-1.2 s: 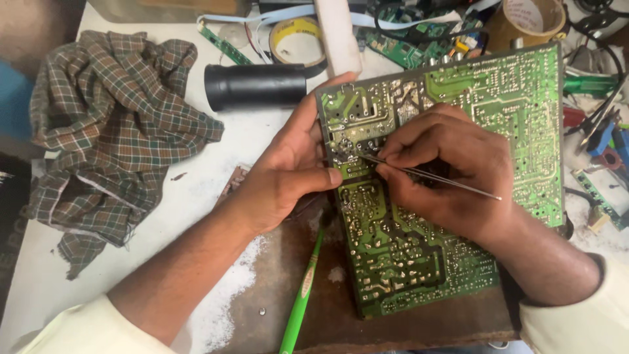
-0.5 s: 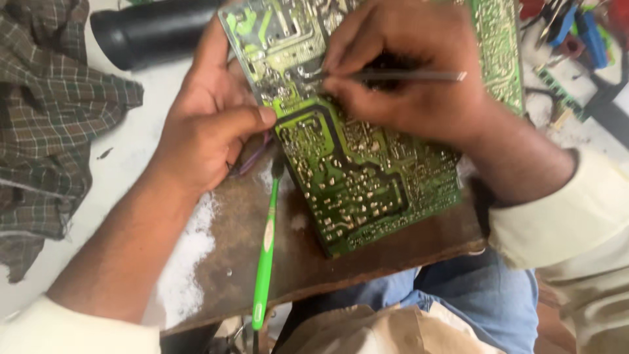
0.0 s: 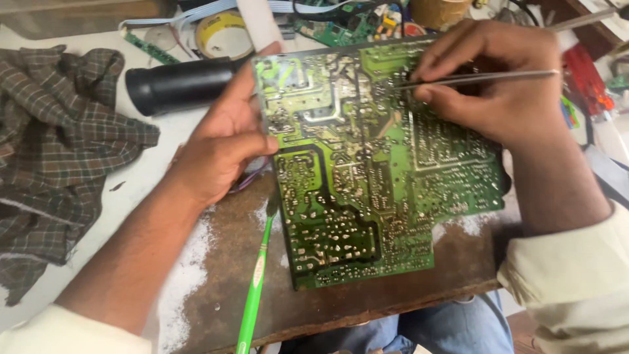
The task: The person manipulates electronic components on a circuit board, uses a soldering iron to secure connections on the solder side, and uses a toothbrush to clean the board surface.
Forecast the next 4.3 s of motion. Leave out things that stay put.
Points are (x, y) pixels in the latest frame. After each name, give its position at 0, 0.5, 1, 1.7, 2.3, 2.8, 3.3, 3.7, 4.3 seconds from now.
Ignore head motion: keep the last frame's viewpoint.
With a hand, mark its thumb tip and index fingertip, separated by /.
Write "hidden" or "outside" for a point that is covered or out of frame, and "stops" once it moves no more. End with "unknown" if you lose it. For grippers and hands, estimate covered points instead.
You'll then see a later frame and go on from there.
metal tweezers: (477, 79) (484, 72) (509, 56) (414, 113) (414, 111) (420, 100) (423, 108) (425, 111) (425, 114)
left hand: (272, 147)/(275, 47) (309, 135)/(323, 36) (342, 153)/(328, 26) (344, 147)/(339, 21) (344, 148)/(340, 25) (345, 145)/(340, 26) (353, 146)/(341, 26) stops
right hand: (422, 89)/(439, 77) (435, 82)/(450, 64) (459, 64)/(471, 33) (367, 116)/(391, 101) (368, 113)/(383, 109) (373, 102)/(392, 93) (374, 116)/(392, 106) (375, 121)/(394, 112) (375, 127)/(392, 112)

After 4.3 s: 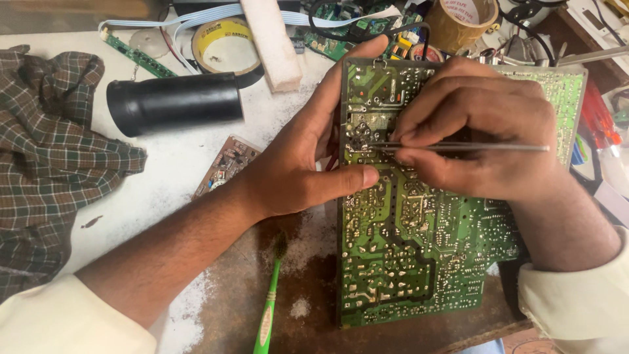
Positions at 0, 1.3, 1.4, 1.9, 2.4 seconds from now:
metal tweezers: (460, 147) (449, 140) (450, 138) (545, 47) (521, 97)
left hand: (376, 180)/(372, 44) (372, 185)/(370, 49) (370, 184)/(368, 50) (376, 180)/(374, 49) (372, 182)/(363, 57)
right hand: (400, 157)/(422, 143) (396, 152)/(414, 136) (402, 153)/(422, 137) (526, 69)/(527, 37) (485, 107)/(475, 95)

